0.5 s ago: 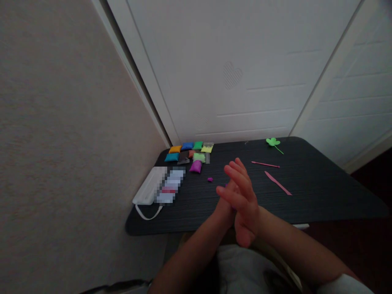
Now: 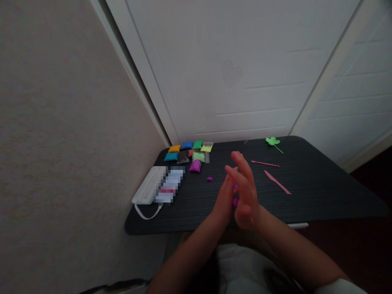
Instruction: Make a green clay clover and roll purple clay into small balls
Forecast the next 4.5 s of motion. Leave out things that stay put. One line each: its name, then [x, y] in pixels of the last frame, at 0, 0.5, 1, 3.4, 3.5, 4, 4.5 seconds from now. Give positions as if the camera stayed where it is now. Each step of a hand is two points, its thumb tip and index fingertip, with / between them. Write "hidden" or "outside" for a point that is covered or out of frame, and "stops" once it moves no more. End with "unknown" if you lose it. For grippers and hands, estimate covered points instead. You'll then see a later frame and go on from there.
purple clay ball: [235, 202] [234, 203] [236, 204] [228, 206] [227, 205] [225, 200] [222, 200]
right hand: [245, 217]/[228, 171] [253, 205]/[239, 163] [256, 197]/[243, 162] [225, 242]/[220, 193] [219, 242]/[214, 197] [224, 228]/[223, 182] [218, 246]/[216, 200]

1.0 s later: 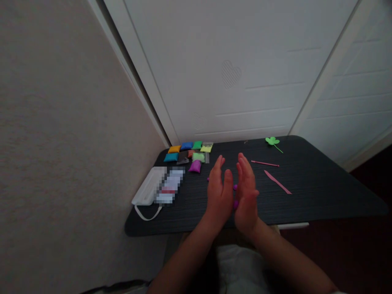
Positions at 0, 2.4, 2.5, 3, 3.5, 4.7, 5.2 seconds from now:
purple clay ball: [236, 204] [228, 206] [227, 205] [225, 201] [222, 200] hidden hidden
right hand: [256, 197]/[243, 161] [225, 243]/[220, 193] [220, 243]/[214, 197] [224, 228]/[223, 182] [219, 246]/[216, 200] [202, 218]/[203, 183] [221, 198]/[222, 163]

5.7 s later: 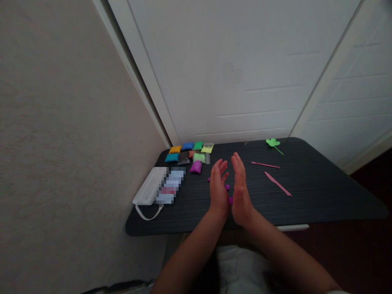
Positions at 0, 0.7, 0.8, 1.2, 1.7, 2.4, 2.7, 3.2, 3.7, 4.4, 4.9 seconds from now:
purple clay ball: [231, 200] [234, 203] [235, 203] [239, 200] [239, 206] [238, 205] [238, 205] stops
left hand: [214, 166]/[222, 160] [217, 166]/[221, 157] [218, 166]/[221, 157] [223, 169]/[226, 159] [225, 171]/[231, 160] [223, 170]/[232, 159] [223, 171]/[230, 161] [221, 171]/[231, 160] [223, 171]/[235, 158] stops
right hand: [240, 197]/[233, 162] [255, 194]/[237, 165] [259, 196]/[239, 165] [269, 180]/[248, 156] [271, 184]/[247, 157] [264, 189]/[245, 159] [270, 193]/[247, 158] [263, 183]/[245, 156] [264, 186]/[246, 157] [263, 192]/[247, 155] [256, 185]/[244, 155]

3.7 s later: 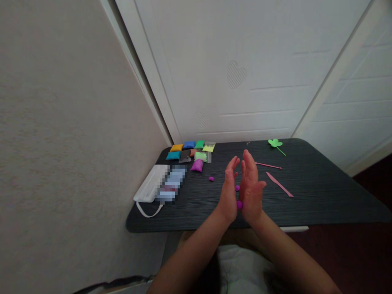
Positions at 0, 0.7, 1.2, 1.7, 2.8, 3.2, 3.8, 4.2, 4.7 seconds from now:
purple clay ball: [239, 205] [240, 204] [240, 202] [226, 188] [248, 191] [273, 188] [235, 168] stops
left hand: [225, 171]/[238, 158] [227, 170]/[238, 157] [227, 169]/[239, 158] [218, 172]/[233, 167] [204, 163]/[249, 149] [197, 164]/[239, 152] [202, 159]/[205, 154] [206, 161]/[209, 158] [209, 163]/[211, 159]
right hand: [267, 187]/[249, 156] [266, 192]/[250, 155] [258, 185]/[247, 154] [231, 164]/[226, 145] [249, 198]/[251, 187] [275, 189]/[261, 185] [236, 168]/[235, 167] [236, 171]/[234, 169] [238, 171]/[237, 168]

